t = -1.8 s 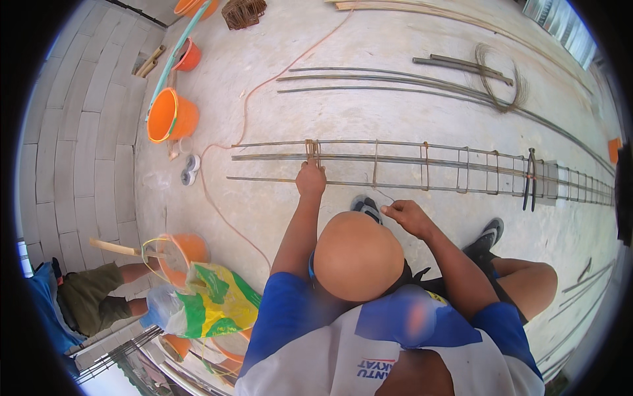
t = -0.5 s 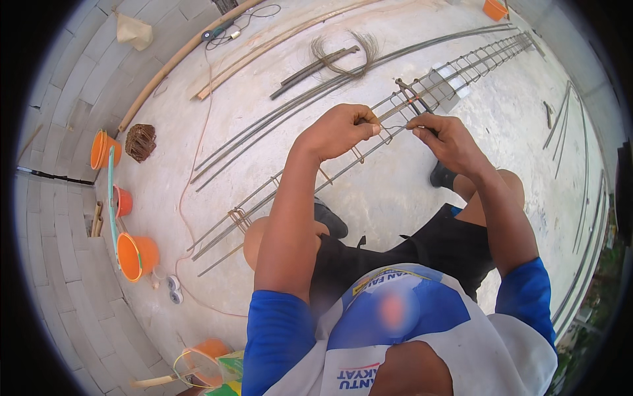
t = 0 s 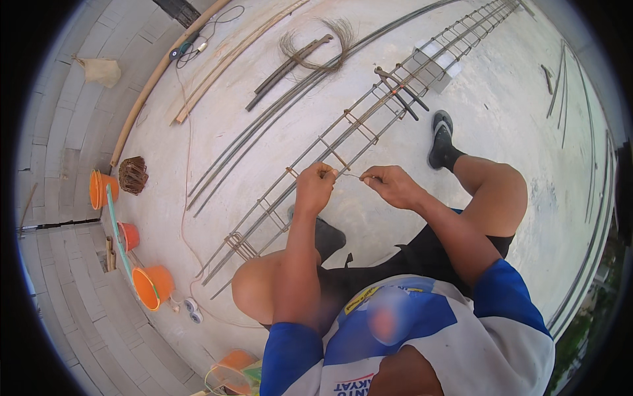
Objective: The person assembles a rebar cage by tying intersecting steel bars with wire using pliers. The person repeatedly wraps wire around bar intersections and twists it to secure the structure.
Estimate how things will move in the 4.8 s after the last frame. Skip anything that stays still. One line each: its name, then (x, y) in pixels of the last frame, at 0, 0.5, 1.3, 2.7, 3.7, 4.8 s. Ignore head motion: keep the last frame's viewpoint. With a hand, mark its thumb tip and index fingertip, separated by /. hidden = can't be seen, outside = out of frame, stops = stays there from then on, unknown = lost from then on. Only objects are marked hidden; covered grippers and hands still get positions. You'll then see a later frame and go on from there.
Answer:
thin length of tie wire: (352, 175) (388, 187) (373, 188) (350, 171) stops
left hand: (337, 171)/(332, 174) (345, 171)/(334, 161) (348, 170)/(343, 161) (345, 169)/(347, 167) (346, 178)/(346, 176) (340, 169)/(340, 168)
right hand: (370, 181)/(364, 178) (385, 184)/(378, 179) (353, 171)/(352, 173) (350, 171)/(351, 173) (354, 173)/(349, 173) (349, 173)/(355, 175)

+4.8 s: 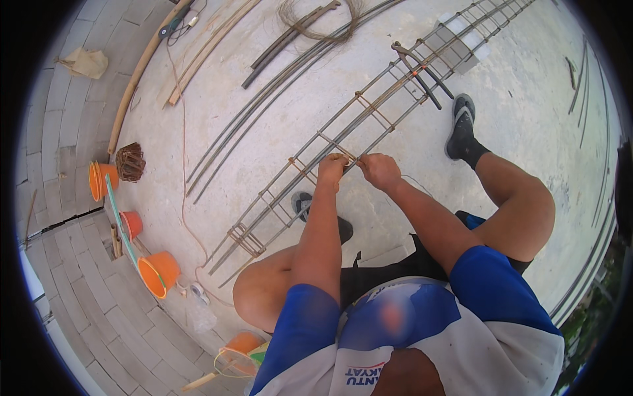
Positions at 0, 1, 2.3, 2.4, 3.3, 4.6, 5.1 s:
long steel pliers with orange-banded handles: (420, 73) (420, 73) (420, 73) (420, 73) (415, 67) (386, 174) (381, 174)
thin length of tie wire: (358, 162) (360, 160) (363, 159) (364, 154) (375, 196) (392, 190) (399, 186)
left hand: (348, 158)/(348, 155) (355, 159)/(355, 160) (361, 158)/(362, 158) (360, 158)/(359, 161) (360, 157)/(361, 163) (365, 145)/(367, 157) (365, 148)/(363, 157)
right hand: (359, 163)/(366, 165) (359, 164)/(365, 166) (363, 170)/(365, 168) (368, 151)/(371, 151) (425, 96)/(437, 77) (415, 195)/(403, 167) (406, 192)/(399, 175)

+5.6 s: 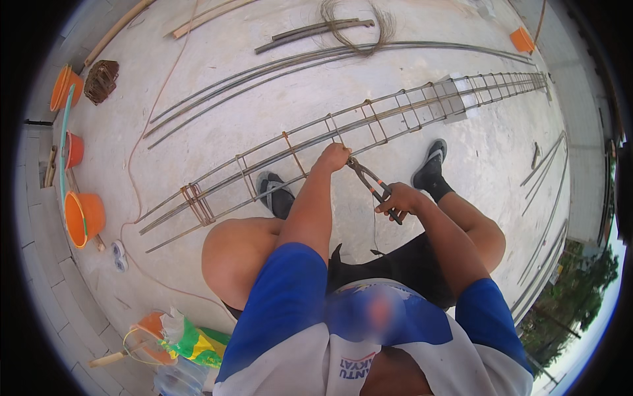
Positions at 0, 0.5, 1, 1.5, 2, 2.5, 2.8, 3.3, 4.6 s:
long steel pliers with orange-banded handles: (374, 184) (385, 164) (386, 158) (368, 193) (382, 184) (385, 188) (386, 183) stops
thin length of tie wire: (373, 203) (383, 192) (389, 193) (374, 193) (395, 197) (418, 203) (433, 206) (431, 214) hidden
left hand: (349, 149)/(343, 155) (351, 149)/(346, 156) (349, 151)/(344, 157) (346, 154)/(342, 154) (370, 179)/(377, 174) (371, 180)/(379, 177) (378, 179)/(385, 174) (377, 182)/(383, 172) (381, 187)/(387, 171)
right hand: (379, 211)/(385, 201) (404, 167)/(401, 152) (407, 156)/(406, 153) (362, 214)/(364, 215) (389, 185)/(394, 188) (391, 202)/(404, 166) (400, 188)/(403, 182) (398, 189)/(401, 186) (393, 197)/(399, 194)

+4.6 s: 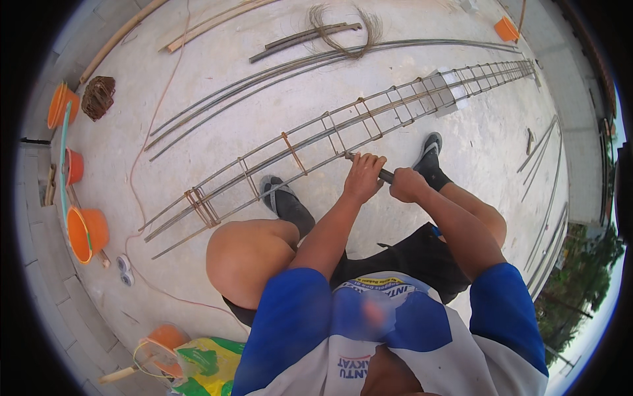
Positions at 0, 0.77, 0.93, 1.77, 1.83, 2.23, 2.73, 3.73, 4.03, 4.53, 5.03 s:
long steel pliers with orange-banded handles: (383, 173) (375, 189) (359, 194) (395, 162) (394, 165) (362, 187) (359, 187) (361, 186) (360, 185) (384, 122) (388, 120)
thin length of tie wire: hidden (403, 229) (396, 224) (359, 202) (352, 205) (323, 189) (325, 190) (324, 193) (323, 192) (316, 195) (373, 142)
left hand: (379, 179)/(382, 164) (358, 178)/(352, 157) (356, 171)/(340, 166) (353, 161)/(357, 160) (343, 155)/(345, 154) (335, 144)/(332, 150) (339, 148)/(337, 156) (338, 149)/(337, 157) (337, 148)/(337, 157) (320, 144)/(321, 151) (359, 50)/(366, 52)
right hand: (391, 188)/(396, 184) (385, 200)/(374, 206) (367, 208)/(354, 207) (386, 184)/(382, 169) (388, 184)/(386, 170) (360, 206)/(362, 187) (358, 207)/(361, 183) (363, 209)/(363, 186) (361, 207)/(362, 183) (387, 142)/(396, 130) (360, 84)/(347, 94)

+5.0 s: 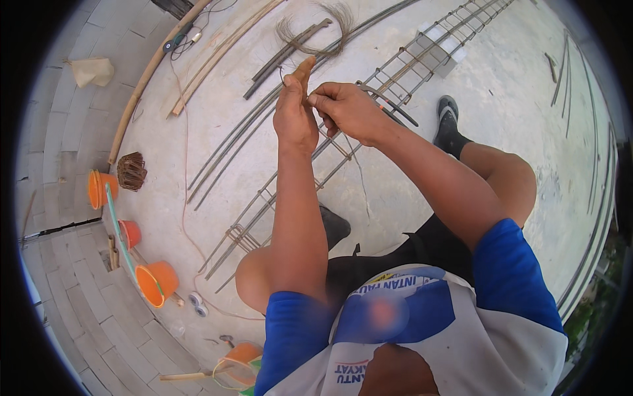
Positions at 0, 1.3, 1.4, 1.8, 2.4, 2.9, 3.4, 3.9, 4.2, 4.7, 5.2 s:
thin length of tie wire: (349, 147) (312, 112) (335, 123) (353, 127) (359, 157) (366, 163) (330, 134) (329, 134) stops
left hand: (287, 73)/(309, 63) (268, 115)/(273, 112) (283, 115)/(283, 108) (322, 125)/(321, 127) (325, 127)/(323, 130) (319, 124)/(321, 125) (324, 135)/(323, 134) (326, 139)/(322, 136) (325, 138)/(319, 135) (317, 129)/(317, 127) (318, 128)/(319, 129)
right hand: (311, 99)/(312, 110) (322, 117)/(316, 110) (344, 129)/(340, 124) (360, 132)/(359, 128) (333, 137)/(335, 141) (330, 135)/(334, 139) stops

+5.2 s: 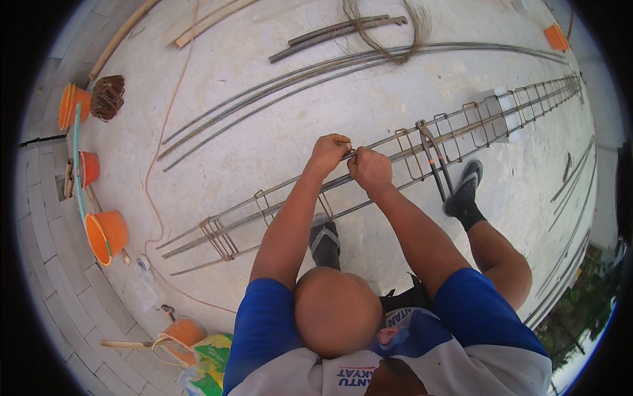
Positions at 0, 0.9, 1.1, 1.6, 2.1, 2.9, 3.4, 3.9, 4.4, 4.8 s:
long steel pliers with orange-banded handles: (434, 159) (434, 159) (434, 159) (434, 159) (434, 159) (439, 150) (399, 128) (390, 122) (385, 122) (381, 124)
thin length of tie wire: (353, 152) (364, 149) (351, 149) (416, 115) (391, 113) (348, 92) (357, 93) (349, 91) (330, 97) (333, 91)
right hand: (354, 157)/(360, 161) (383, 151)/(382, 151) (362, 145)/(363, 145) (374, 140)/(374, 138) (353, 142)/(355, 139) (441, 173)/(451, 166) (426, 123)/(410, 118) (407, 116)/(399, 110) (400, 121)/(382, 108) (394, 128)/(381, 108)

